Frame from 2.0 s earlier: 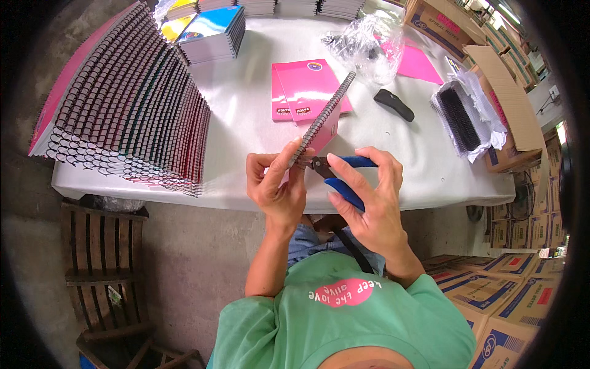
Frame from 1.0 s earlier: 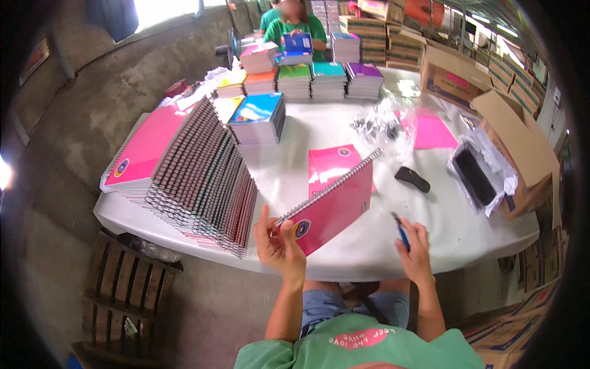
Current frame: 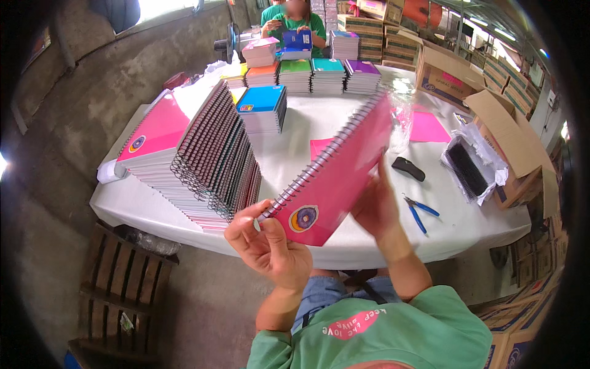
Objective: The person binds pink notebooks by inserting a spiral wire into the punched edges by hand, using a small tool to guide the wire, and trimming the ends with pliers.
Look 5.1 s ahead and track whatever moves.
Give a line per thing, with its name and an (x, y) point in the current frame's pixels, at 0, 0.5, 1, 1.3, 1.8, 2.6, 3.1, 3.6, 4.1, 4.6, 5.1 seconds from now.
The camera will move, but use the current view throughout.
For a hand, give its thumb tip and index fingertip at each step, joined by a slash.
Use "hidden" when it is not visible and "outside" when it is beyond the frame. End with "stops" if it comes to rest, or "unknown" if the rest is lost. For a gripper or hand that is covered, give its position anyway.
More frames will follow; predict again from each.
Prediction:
pink spiral notebook: (330, 175) (356, 58) (185, 109) (180, 120) (180, 120) (167, 114) stops
pink notebook: (324, 148) (324, 148) (324, 148) (324, 148) (324, 148) (324, 148) (339, 162) (358, 154) (365, 193) (352, 211) (348, 212)
left hand: (265, 224)/(246, 216) (129, 214)/(116, 207) (116, 168)/(110, 152) (128, 169)/(121, 149) (117, 159)/(122, 146) (108, 197)/(104, 182) (340, 193)/(317, 177) (363, 194)/(342, 165) (371, 206)/(362, 200) (358, 217)/(363, 199) (364, 216)/(365, 194)
right hand: (375, 164)/(351, 157) (358, 61)/(342, 62) (137, 86)/(152, 85) (126, 119)/(130, 108) (222, 57)/(216, 75) (243, 89)/(240, 88) (360, 167)/(371, 165) (374, 164)/(377, 151) (438, 170)/(438, 161) (458, 162)/(456, 156) (411, 205)/(403, 186)

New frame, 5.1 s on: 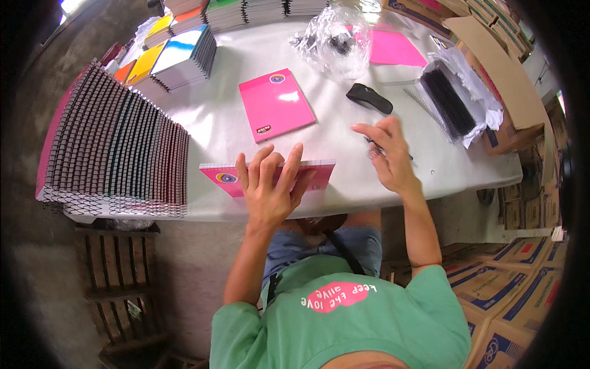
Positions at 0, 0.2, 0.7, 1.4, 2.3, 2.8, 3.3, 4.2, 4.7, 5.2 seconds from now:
pink notebook: (269, 177) (270, 173) (266, 176) (265, 176) (265, 177) (268, 176) (268, 174) (258, 172) (261, 171) (269, 178)
black wire-guiding tool: (370, 98) (370, 98) (370, 98) (370, 98) (370, 98) (368, 96) (363, 141) (299, 160) (256, 164) (214, 148)
black spiral wire: (376, 149) (364, 152) (341, 197) (337, 158) (341, 167) (354, 157) (359, 174) (340, 171) (312, 166) (278, 167)
left hand: (306, 170)/(299, 145) (309, 166)/(303, 142) (308, 167)/(303, 146) (306, 168)/(303, 148) (302, 174)/(283, 151) (302, 177)/(280, 164) (317, 169)/(283, 170) (316, 179)/(264, 142) (272, 170)/(225, 150) (264, 177)/(213, 154)
right hand: (371, 153)/(357, 128) (359, 161)/(341, 143) (335, 189)/(335, 152) (340, 167)/(334, 157) (344, 169)/(327, 155) (379, 107)/(371, 94) (349, 155)/(352, 145) (317, 159)/(307, 149) (294, 147)/(281, 150) (273, 142)/(251, 132)

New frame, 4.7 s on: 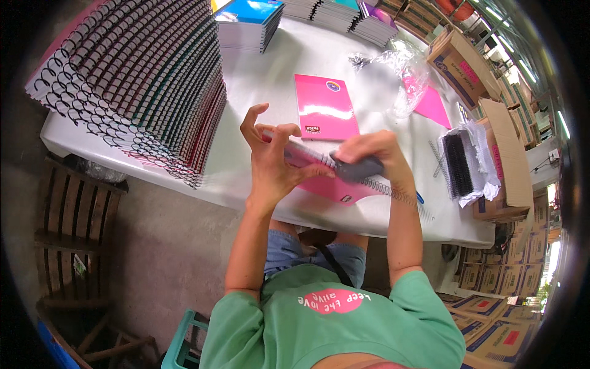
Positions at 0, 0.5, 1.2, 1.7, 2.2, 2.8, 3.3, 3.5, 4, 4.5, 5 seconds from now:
pink notebook: (323, 171) (326, 180) (327, 184) (350, 148) (359, 153) (358, 155) outside hidden (111, 10) (105, 2) (105, 2)
blue-handled pliers: (419, 197) (419, 197) (419, 197) (399, 197) (367, 197) (370, 196) (394, 196) stops
black wire-guiding tool: (358, 167) (329, 135) (360, 115) (416, 151) stops
black spiral wire: (373, 184) (342, 174) (336, 178) (356, 140) (360, 146) (336, 121) hidden hidden hidden hidden hidden
left hand: (332, 174)/(293, 135) (322, 178)/(272, 133) (281, 148)/(269, 145) (311, 161)/(305, 144) (323, 169)/(330, 151) (292, 140)/(242, 109) unknown
right hand: (356, 161)/(348, 159) (333, 147)/(318, 129) (368, 128)/(356, 109) (395, 200)/(403, 186) (352, 210)/(363, 181) (363, 207)/(373, 184) (431, 32)/(428, 15) unknown

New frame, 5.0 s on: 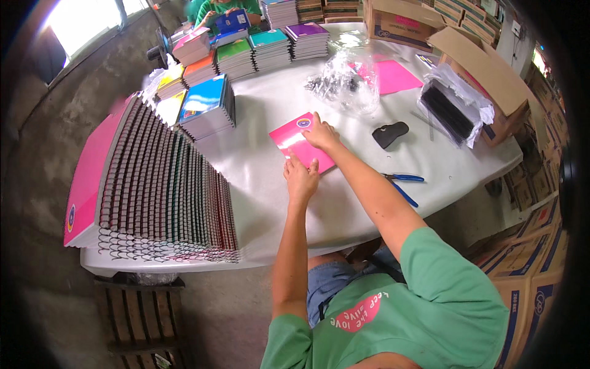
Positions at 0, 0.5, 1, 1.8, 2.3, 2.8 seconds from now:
pink notebook: (302, 142) (340, 162) (348, 190) (345, 204) (343, 198) (342, 200)
left hand: (313, 159)/(284, 150) (323, 161)/(299, 126) (324, 190)/(309, 183) (370, 202)/(357, 198) (389, 195)/(371, 188) (386, 192)/(373, 186)
right hand: (302, 131)/(317, 111) (307, 153)/(300, 138) (368, 187)/(366, 177) (425, 106)/(425, 103) (432, 109)/(430, 106) (430, 101)/(428, 100)

